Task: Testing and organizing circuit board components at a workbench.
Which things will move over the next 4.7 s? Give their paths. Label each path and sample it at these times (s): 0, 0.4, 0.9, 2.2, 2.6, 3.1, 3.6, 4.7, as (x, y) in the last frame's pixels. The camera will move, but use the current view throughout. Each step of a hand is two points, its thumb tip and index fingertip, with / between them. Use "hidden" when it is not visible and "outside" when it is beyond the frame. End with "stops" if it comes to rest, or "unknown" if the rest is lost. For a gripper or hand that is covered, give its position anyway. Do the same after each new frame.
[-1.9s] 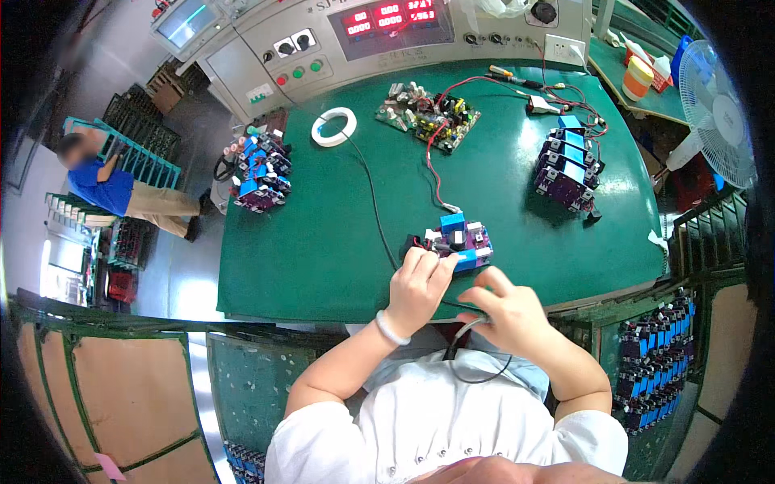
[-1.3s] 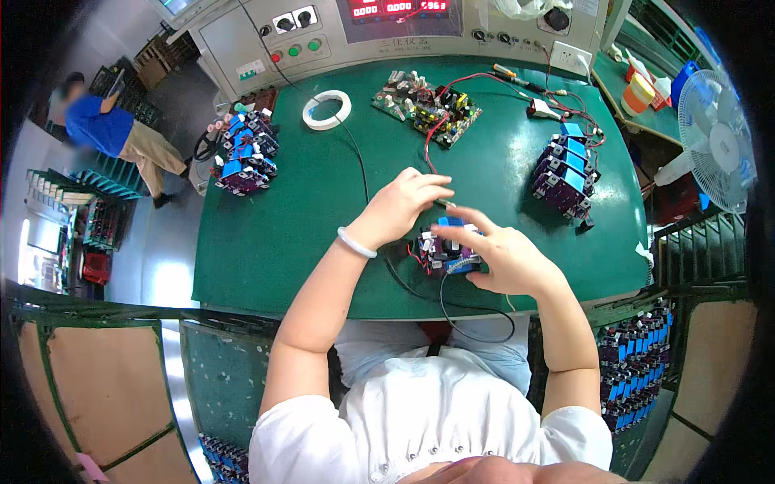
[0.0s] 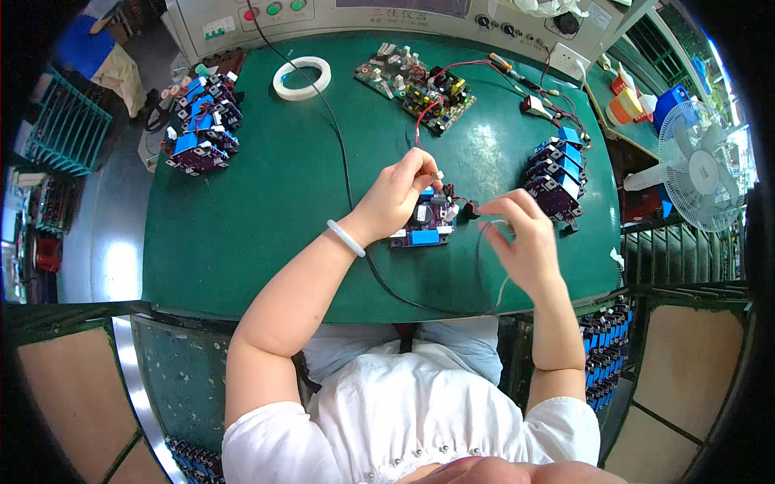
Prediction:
gray oscilloscope probe with black cable and yellow lead: (498, 223) (482, 204) (490, 174) (490, 184) (492, 189) (497, 196) (496, 200) (623, 271)
left hand: (431, 178)/(434, 173) (418, 169)/(428, 164) (422, 167)/(427, 161) (426, 186)/(417, 180) (433, 188)/(422, 183) (435, 187)/(421, 185) (439, 192)/(424, 186) (444, 353)/(465, 346)
right hand: (490, 230)/(486, 212) (468, 211)/(457, 199) (450, 183)/(454, 170) (447, 193)/(448, 185) (447, 195)/(449, 186) (452, 192)/(455, 188) (450, 195)/(455, 192) (679, 292)/(648, 230)

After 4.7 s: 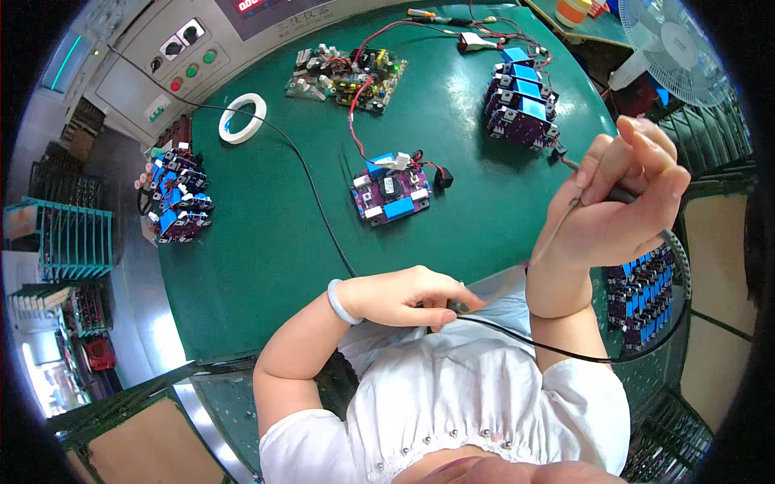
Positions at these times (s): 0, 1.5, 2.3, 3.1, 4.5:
gray oscilloscope probe with black cable and yellow lead: (605, 188) (464, 175) (455, 165) (464, 153) (402, 187)
left hand: (455, 328)/(476, 315) (349, 215)/(356, 205) (364, 203)/(356, 202) (371, 201)/(365, 200) (367, 206)/(363, 202)
right hand: (690, 193)/(619, 125) (456, 155)/(452, 186) (438, 163)/(445, 174) (447, 145)/(456, 162) (383, 186)/(393, 188)

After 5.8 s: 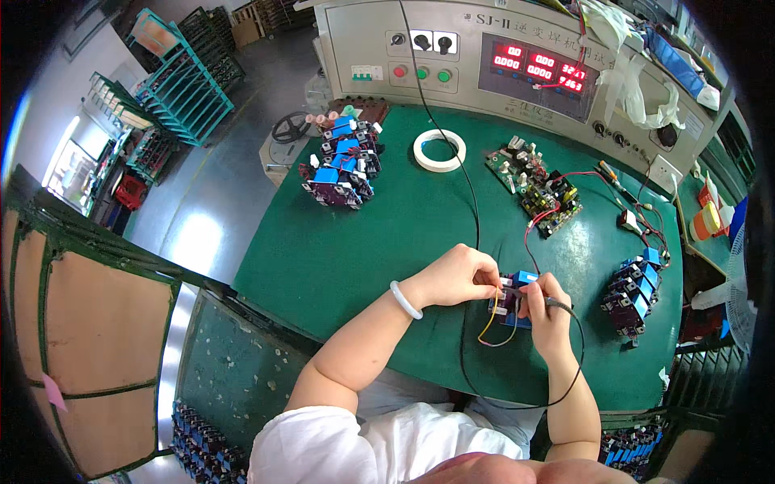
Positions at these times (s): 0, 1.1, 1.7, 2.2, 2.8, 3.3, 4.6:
purple circuit board with blue capacitors: (516, 300) (516, 300) (516, 300) (516, 300) (516, 300) (519, 297) (607, 331)
gray oscilloscope probe with black cable and yellow lead: (536, 299) (536, 303) (535, 305) (596, 323) (539, 295) (540, 343) (619, 337)
red power lead with white connector: (527, 243) (527, 243) (527, 243) (527, 243) (523, 229) (502, 216) (535, 262)
left hand: (498, 296)/(497, 290) (499, 297)/(495, 292) (497, 298)/(492, 293) (463, 363)/(491, 347) (503, 267)/(527, 270) (473, 244)/(482, 252) (452, 219)/(462, 221)
right hand: (527, 288)/(528, 298) (530, 283)/(524, 301) (527, 287)/(520, 303) (600, 298)/(579, 324) (539, 300)/(529, 278) (537, 338)/(540, 322) (611, 336)/(627, 318)

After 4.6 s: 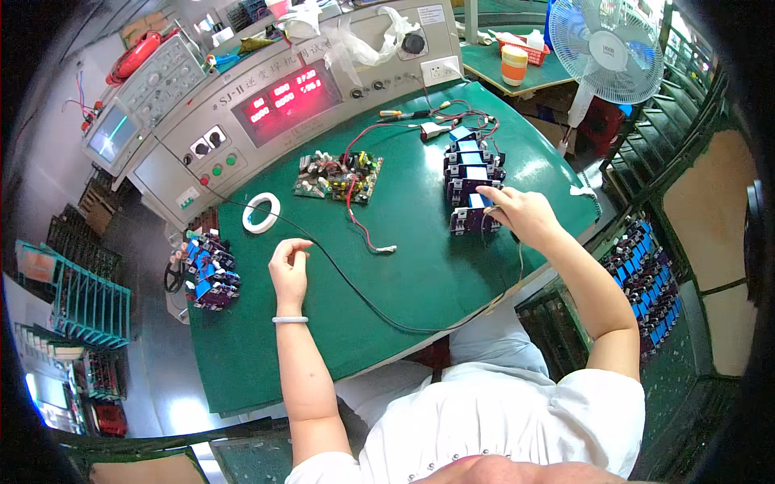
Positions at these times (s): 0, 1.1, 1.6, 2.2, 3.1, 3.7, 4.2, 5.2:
purple circuit board with blue capacitors: (476, 215) (469, 200) stops
purple circuit board with blue capacitors: (216, 292) (218, 292) (233, 316) (397, 310) (397, 276) stops
gray oscilloscope probe with black cable and yellow lead: (495, 209) (484, 254) (472, 280) (474, 285) (432, 298) (425, 223) (435, 229) (429, 238)
red power lead with white connector: (355, 220) (355, 220) (355, 220) (355, 220) (336, 218) stops
left hand: (300, 251)/(307, 246) (232, 310)/(203, 297) (243, 322)/(215, 323) (371, 310)/(384, 281) (363, 252)/(367, 244) (368, 252)/(374, 240) (372, 246)/(379, 243) (376, 247)/(378, 247)
right hand: (489, 215)/(487, 191) (468, 237)/(474, 210) (454, 267)/(454, 249) (460, 269)/(456, 254) (423, 300)/(415, 285) (409, 244)/(407, 234) stops

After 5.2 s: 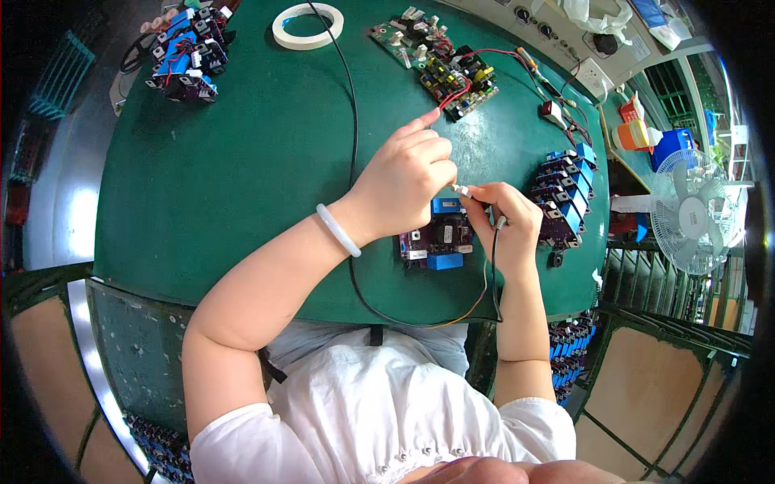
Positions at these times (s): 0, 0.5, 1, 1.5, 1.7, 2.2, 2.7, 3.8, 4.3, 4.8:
gray oscilloscope probe with black cable and yellow lead: (500, 223) (583, 302) (618, 328) (543, 264) (512, 251) (502, 236) (494, 225) (495, 239) (518, 240) (497, 230)
red power lead with white connector: (437, 115) (439, 131) stops
left hand: (439, 181)/(443, 184) (443, 294)/(485, 253) (411, 383)/(428, 374) (402, 261)/(425, 261) (393, 233)/(411, 227) (391, 233)/(410, 229) (388, 224)/(401, 219) (394, 235)/(406, 228) stops
right hand: (468, 201)/(477, 196) (615, 302)/(569, 261) (650, 347)/(629, 282) (587, 241)/(542, 227) (547, 236)/(502, 236) (500, 218)/(486, 237) (486, 205)/(481, 227) (500, 212)/(482, 240) (533, 218)/(494, 228) (480, 210)/(474, 234)

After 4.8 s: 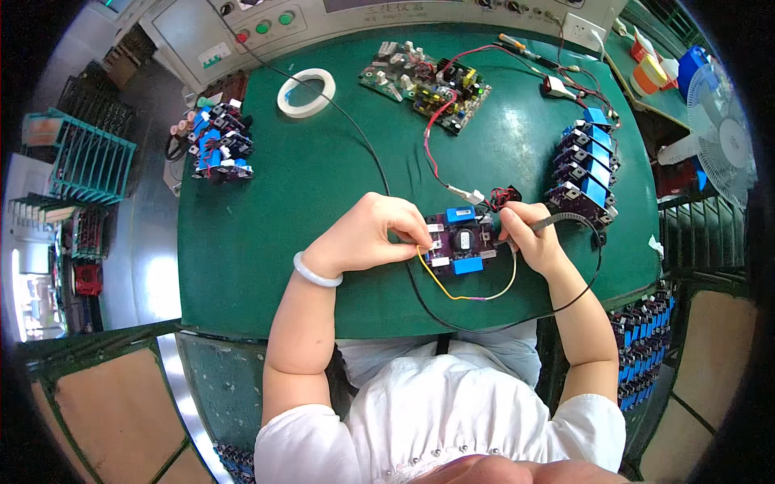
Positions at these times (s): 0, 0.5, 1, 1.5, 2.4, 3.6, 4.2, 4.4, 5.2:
gray oscilloscope probe with black cable and yellow lead: (524, 227) (525, 229) (487, 229) (469, 238) (487, 237) (486, 243) (541, 259) (537, 226) (486, 225)
red power lead with white connector: (427, 152) (427, 152) (427, 152) (427, 152) (427, 152) (427, 152) (427, 152) (427, 152) (403, 125)
left hand: (420, 255)/(427, 247) (425, 256)/(434, 249) (417, 255)/(427, 246) (417, 253)/(426, 246) (427, 253)/(432, 245) (428, 256)/(431, 249) (421, 286)/(433, 272) (438, 231)/(448, 214) (399, 179)/(417, 181)
right hand: (501, 213)/(506, 236) (506, 213)/(512, 239) (474, 227)/(483, 222) (457, 238)/(471, 237) (472, 234)/(485, 241) (469, 239)/(481, 244) (534, 244)/(525, 259) (520, 221)/(513, 202) (490, 224)/(489, 195)

